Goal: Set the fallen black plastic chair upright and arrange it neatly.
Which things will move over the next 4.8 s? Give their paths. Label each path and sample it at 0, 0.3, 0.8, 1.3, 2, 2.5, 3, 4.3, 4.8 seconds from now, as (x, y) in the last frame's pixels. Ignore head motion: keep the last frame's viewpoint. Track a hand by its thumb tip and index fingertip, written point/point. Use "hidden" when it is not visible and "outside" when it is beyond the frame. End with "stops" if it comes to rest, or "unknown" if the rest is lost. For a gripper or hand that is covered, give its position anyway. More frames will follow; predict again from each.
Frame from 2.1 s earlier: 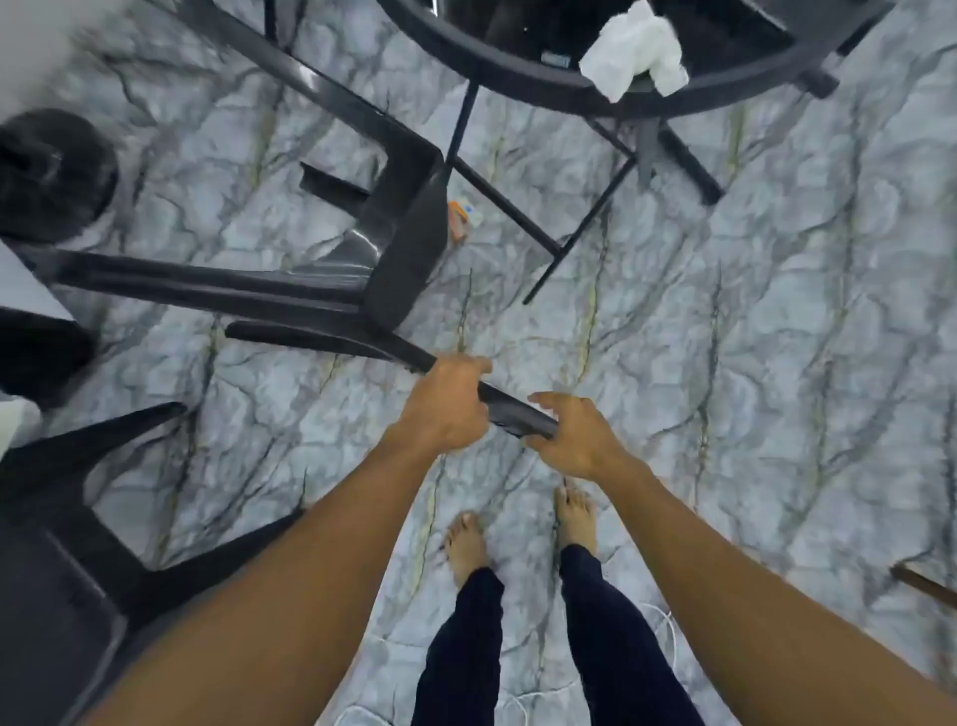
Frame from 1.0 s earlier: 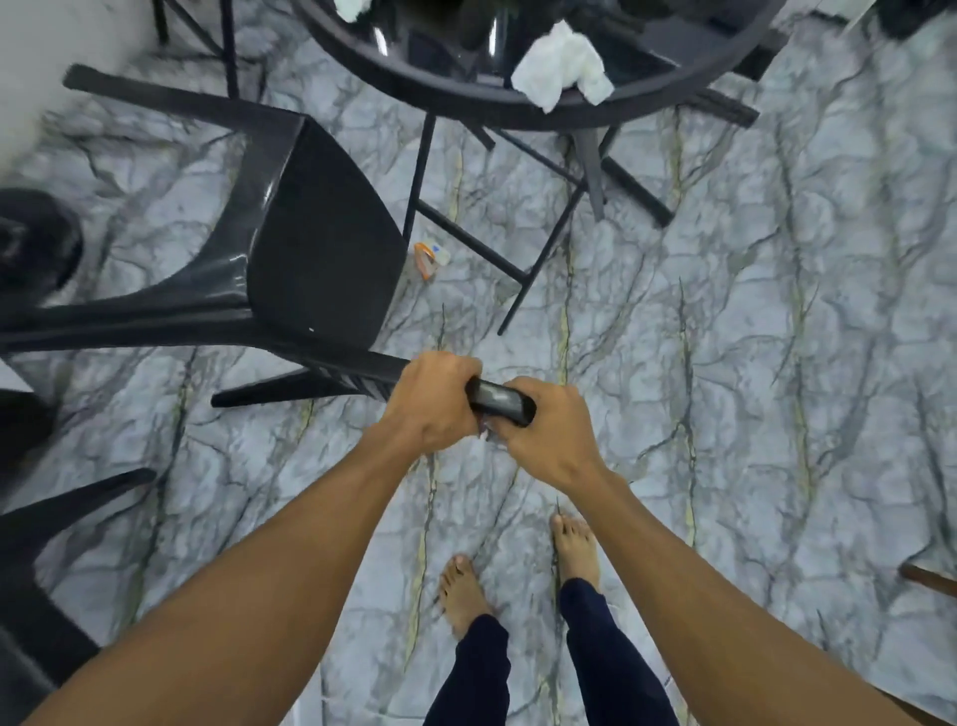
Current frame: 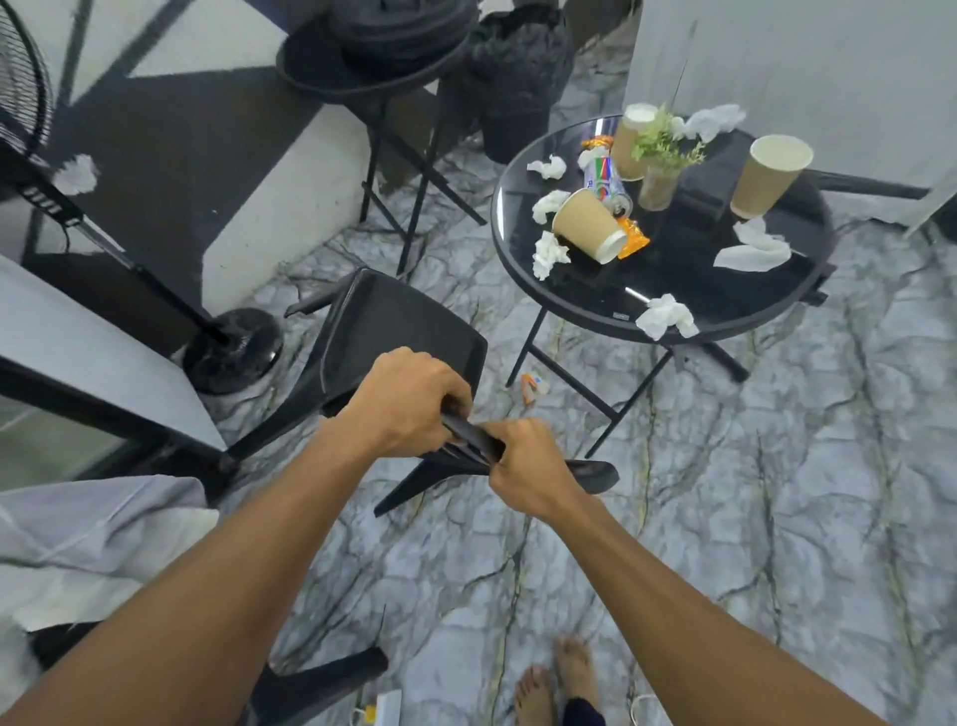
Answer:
black plastic chair: (401, 382) (401, 378) (383, 376) (340, 395) (291, 452) (356, 422) (346, 490) (353, 511) (380, 475)
left hand: (451, 422)/(463, 412) (395, 407)/(416, 396) (416, 398)/(385, 384) (350, 426)/(316, 415) (272, 503)/(287, 492) (305, 455)/(303, 447) (331, 527)/(335, 532) (303, 567)/(260, 514) (296, 471)/(287, 454)
right hand: (501, 462)/(470, 446) (498, 464)/(467, 430) (438, 418)/(440, 406) (384, 437)/(439, 456) (283, 529)/(381, 529) (395, 507)/(383, 477) (334, 565)/(370, 519) (347, 598)/(418, 609) (307, 508)/(397, 541)

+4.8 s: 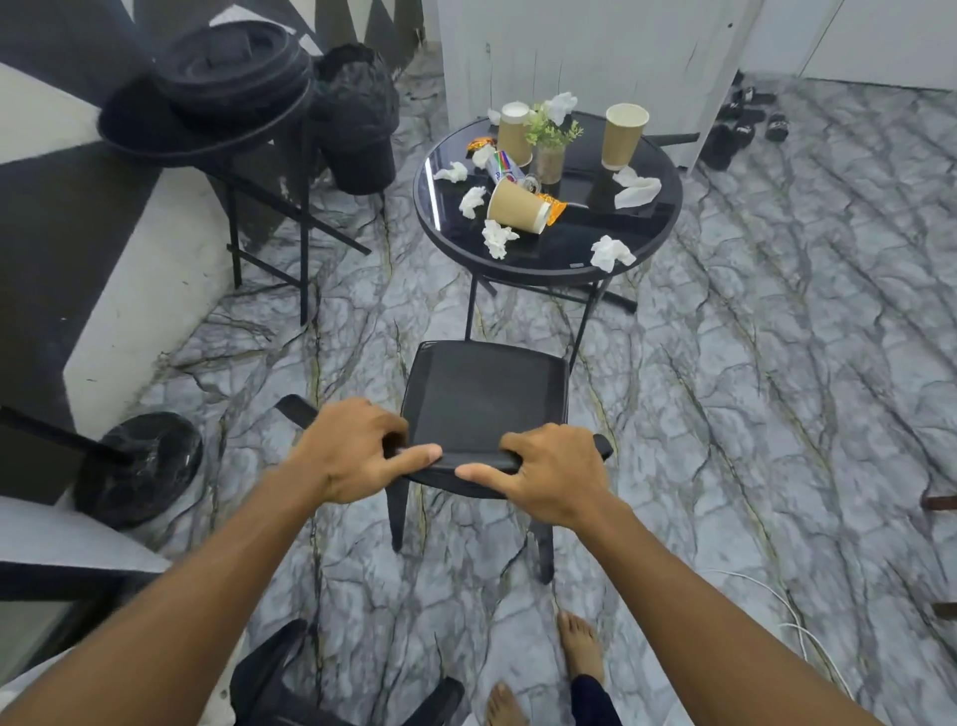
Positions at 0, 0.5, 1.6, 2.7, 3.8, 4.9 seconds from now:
black plastic chair: (478, 437) (479, 457) (612, 284) hidden hidden hidden
black plastic chair: (670, 142) (670, 142) (670, 142) (670, 142) (670, 142) (559, 195)
left hand: (436, 442)/(388, 455) (469, 455)/(457, 462) (822, 247)/(811, 247) (760, 78)/(745, 86) (625, 73)/(618, 81) (544, 130)/(539, 135)
right hand: (463, 466)/(528, 474) (491, 464)/(496, 477) (881, 248)/(876, 259) (782, 64)/(775, 75) (616, 66)/(604, 76) (542, 126)/(526, 138)

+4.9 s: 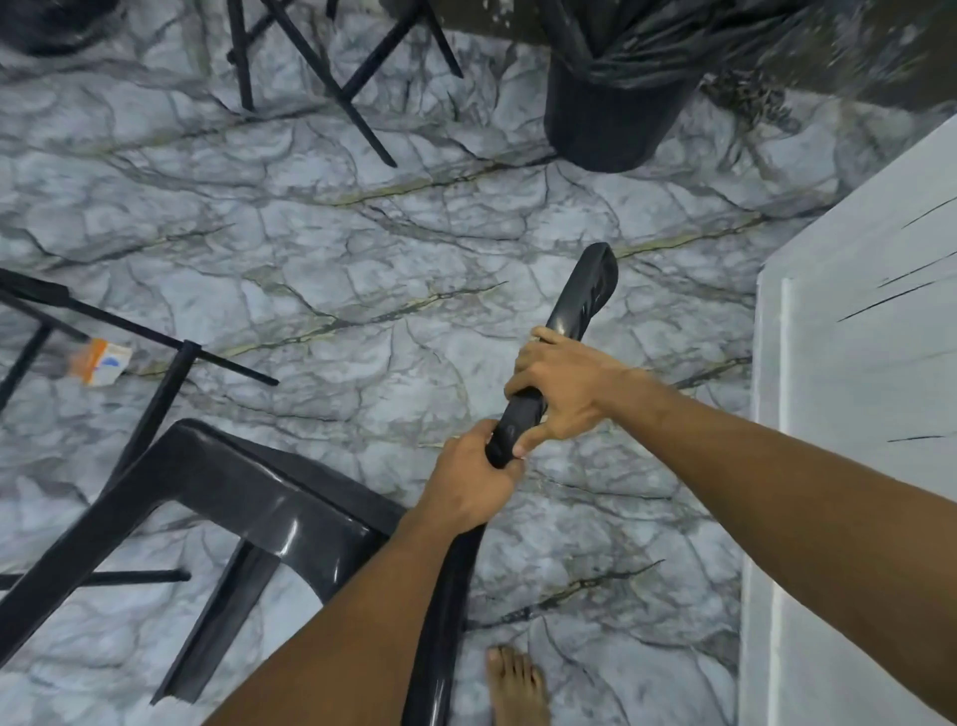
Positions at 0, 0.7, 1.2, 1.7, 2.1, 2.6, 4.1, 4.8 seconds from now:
black plastic chair: (396, 516) (375, 572) (362, 604) (266, 625) (151, 670) outside hidden hidden
left hand: (519, 459)/(513, 441) (474, 479)/(465, 481) (478, 529)/(464, 567) (429, 551)/(417, 557) (411, 327)/(370, 356) (52, 277)/(52, 328) unknown
right hand: (509, 448)/(519, 402) (492, 458)/(553, 407) (503, 510)/(576, 437) (454, 264)/(501, 201) (297, 252)/(391, 236) unknown

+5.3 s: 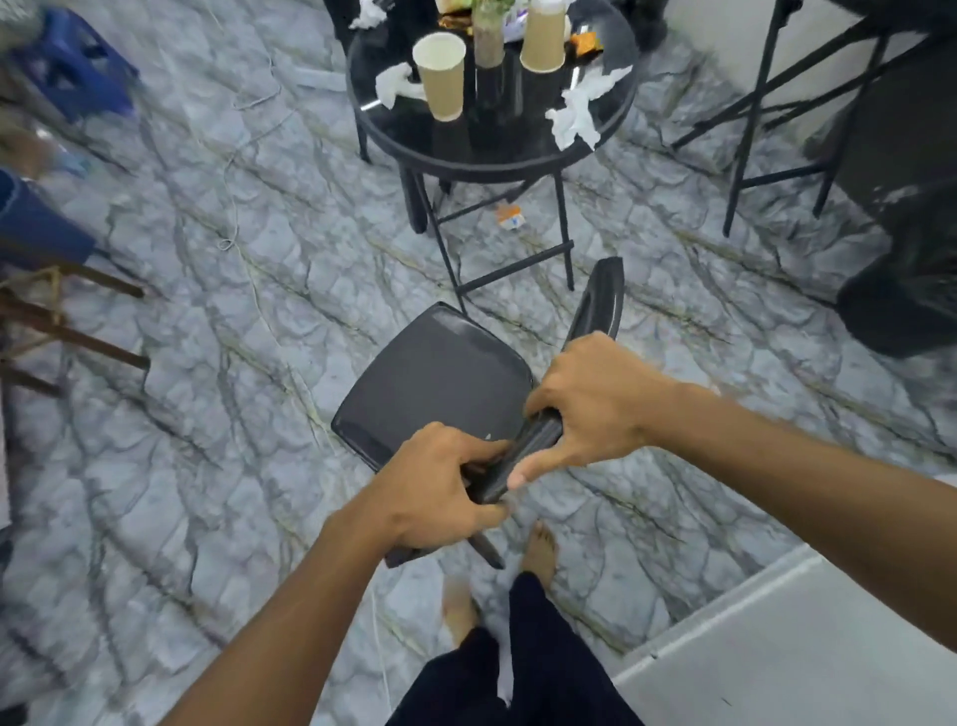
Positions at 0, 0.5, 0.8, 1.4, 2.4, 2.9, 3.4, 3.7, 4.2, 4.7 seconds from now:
black plastic chair: (486, 412) (498, 423) (502, 405) (495, 354) (517, 351) (539, 331) (547, 314) (549, 325) (551, 301) (554, 307)
left hand: (511, 505)/(518, 489) (557, 545)/(550, 547) (582, 509)/(565, 507) (554, 427)/(507, 436) (630, 361)/(569, 386) (618, 322)/(552, 339) (652, 277)/(587, 306) (662, 321)/(593, 344) (710, 277)/(638, 308) (727, 273)/(681, 308)
right hand: (516, 483)/(570, 419) (559, 549)/(615, 465) (594, 502)/(664, 449) (532, 417)/(559, 412) (638, 348)/(670, 335) (636, 323)/(694, 317) (673, 263)/(695, 258) (678, 318)/(712, 307) (698, 293)/(706, 276) (711, 280)/(714, 278)

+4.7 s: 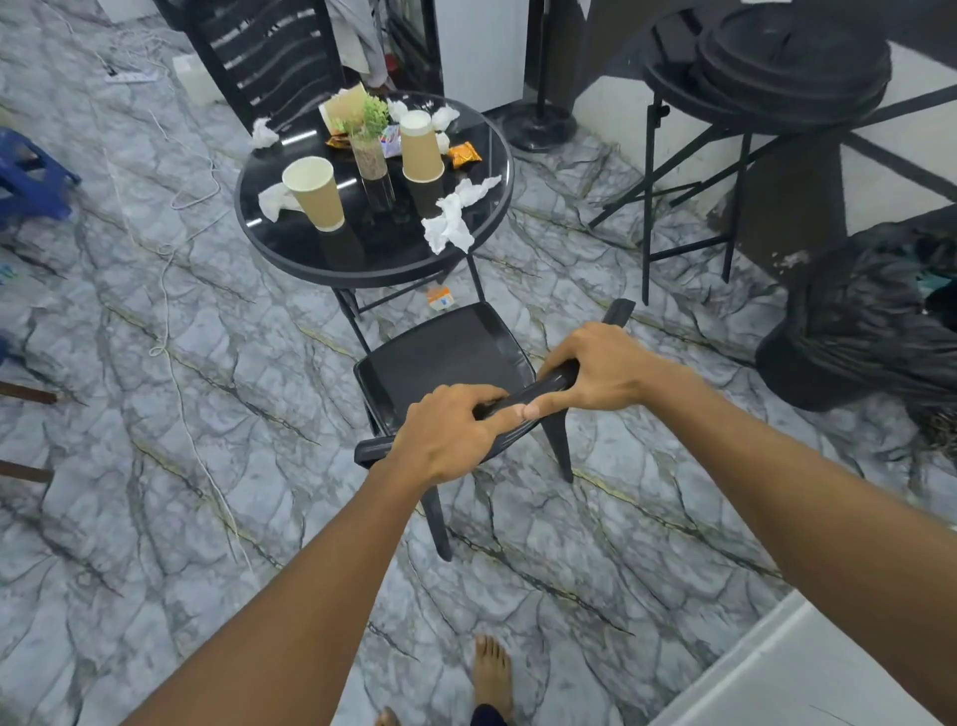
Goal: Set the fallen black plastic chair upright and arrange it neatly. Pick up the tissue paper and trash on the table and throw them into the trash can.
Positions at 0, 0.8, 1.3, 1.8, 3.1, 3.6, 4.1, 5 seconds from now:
black plastic chair: (464, 392) (487, 427) stops
long crumpled white tissue: (456, 216) (456, 216) (456, 216) (456, 216) (502, 184) (730, 171) (945, 218) (945, 300)
left hand: (534, 396)/(505, 429) (327, 330)/(331, 320) (342, 256)/(354, 242) (429, 222)/(430, 209) (489, 163)/(497, 155) (740, 141)/(742, 129) outside outside
right hand: (522, 403)/(548, 390) (361, 323)/(372, 329) (384, 252)/(391, 249) (468, 212)/(463, 205) (539, 157)/(522, 159) (773, 146)/(773, 142) outside outside

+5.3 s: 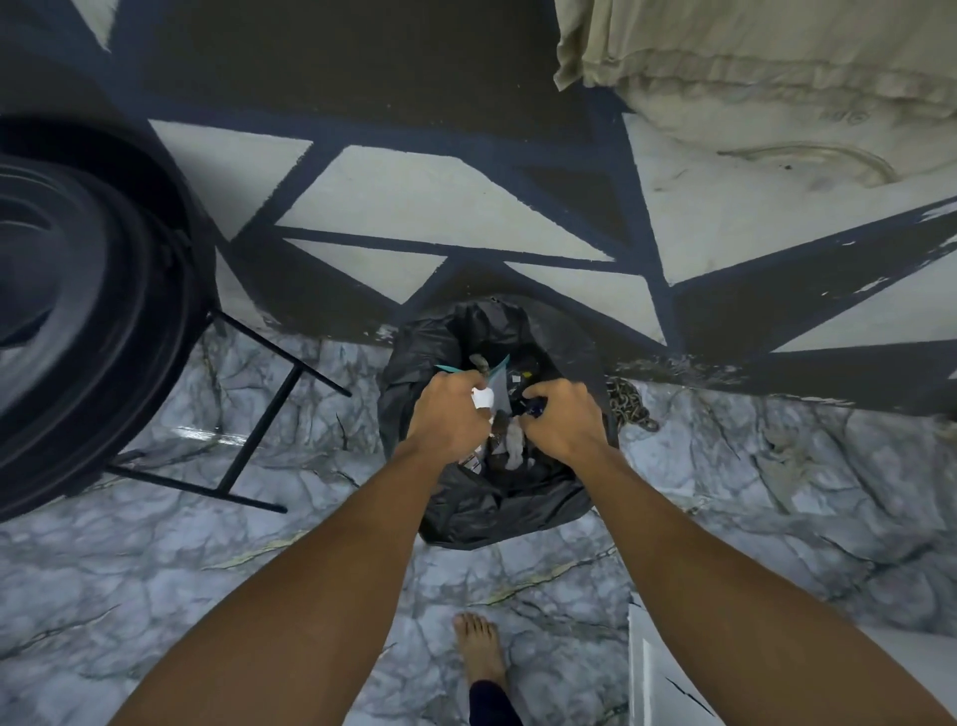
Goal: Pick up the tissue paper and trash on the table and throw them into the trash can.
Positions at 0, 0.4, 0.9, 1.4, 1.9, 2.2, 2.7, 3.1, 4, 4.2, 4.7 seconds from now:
long crumpled white tissue: (483, 400) (470, 420) (470, 420) (470, 420) (470, 420) (470, 420) (470, 420) (470, 420) (470, 420) (470, 420) hidden
brown paper cup: outside outside outside outside outside outside outside (217, 445) (505, 395) stops
orange snack wrapper: outside outside outside outside outside outside outside (214, 463) (507, 432) hidden hidden
left hand: (483, 416)/(482, 389) (193, 516)/(196, 487) outside unknown
right hand: (525, 418)/(525, 399) (247, 493)/(240, 489) outside outside outside outside outside (193, 494)/(195, 488) (518, 397)/(521, 365) (435, 390)/(435, 357) outside

